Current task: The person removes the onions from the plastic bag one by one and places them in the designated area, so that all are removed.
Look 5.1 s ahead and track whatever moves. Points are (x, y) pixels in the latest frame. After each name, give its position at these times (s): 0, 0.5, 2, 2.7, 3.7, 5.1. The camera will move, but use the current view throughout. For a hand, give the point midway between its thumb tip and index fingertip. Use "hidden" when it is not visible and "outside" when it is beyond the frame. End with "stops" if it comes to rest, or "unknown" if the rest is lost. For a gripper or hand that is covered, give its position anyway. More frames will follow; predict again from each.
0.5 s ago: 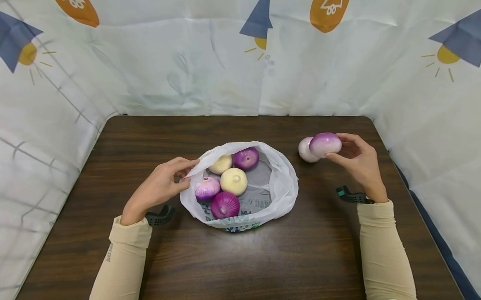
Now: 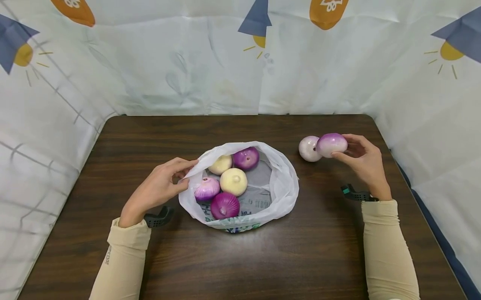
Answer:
pale purple onion: (331, 145) (339, 145) (339, 153) (339, 153) (332, 143) (332, 143)
right hand: (335, 146) (342, 146) (341, 153) (342, 153) (346, 152) (336, 146)

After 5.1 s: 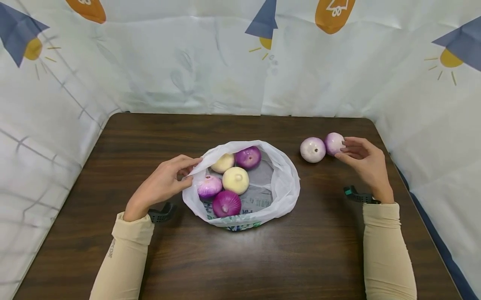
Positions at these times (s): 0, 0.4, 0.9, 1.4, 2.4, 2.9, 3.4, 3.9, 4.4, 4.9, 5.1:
right hand: (337, 148) (320, 147) (293, 149) (273, 159) (244, 178) (237, 188) (231, 197) (228, 202) (225, 205) stops

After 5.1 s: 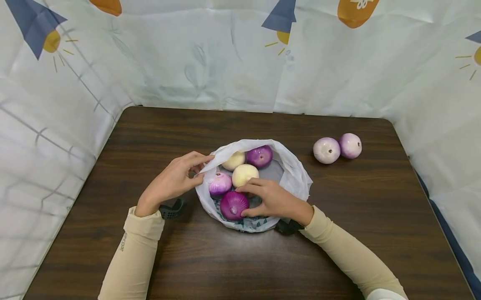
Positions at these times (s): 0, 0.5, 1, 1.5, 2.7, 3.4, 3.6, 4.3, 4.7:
dark magenta onion: (234, 205) (234, 208) (234, 210) (234, 211) (242, 202) (252, 194) (254, 192) (269, 184) (279, 181)
right hand: (231, 206) (231, 209) (229, 212) (229, 213) (239, 202) (249, 195) (252, 193) (268, 186) (278, 183)

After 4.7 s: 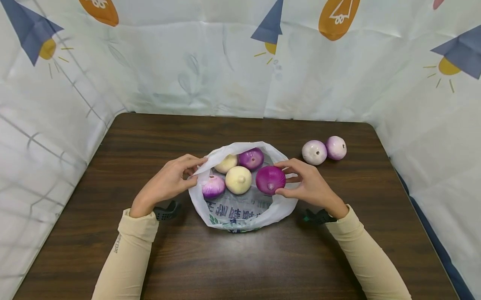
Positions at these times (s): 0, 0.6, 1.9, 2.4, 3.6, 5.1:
dark magenta onion: (271, 180) (286, 178) (321, 171) (325, 173) (314, 174) (308, 176)
right hand: (269, 182) (286, 180) (323, 174) (327, 176) (317, 177) (323, 170)

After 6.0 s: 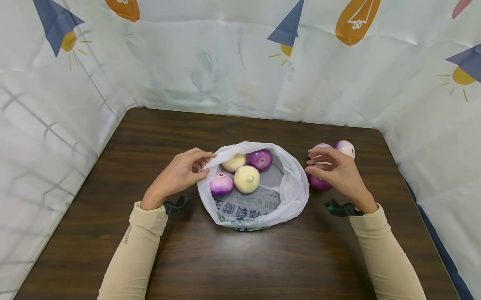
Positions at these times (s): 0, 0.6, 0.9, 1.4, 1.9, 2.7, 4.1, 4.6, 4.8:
right hand: (304, 164) (280, 160) (266, 162) (247, 173) (244, 179) (244, 182) (241, 186) stops

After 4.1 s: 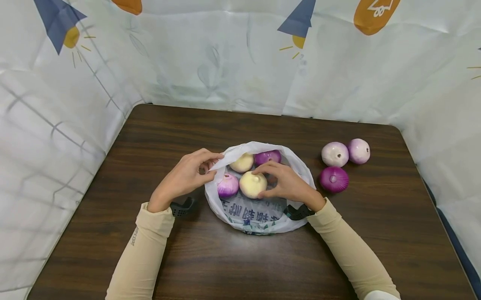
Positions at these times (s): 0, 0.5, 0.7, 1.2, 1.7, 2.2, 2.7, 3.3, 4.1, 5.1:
cream white onion: (253, 185) (253, 185) (253, 185) (257, 180) (265, 176) (276, 172) (289, 169) (308, 166) (338, 162) (359, 165)
right hand: (248, 187) (247, 188) (248, 187) (254, 184) (261, 180) (272, 176) (285, 174) (305, 171) (336, 167) (360, 169)

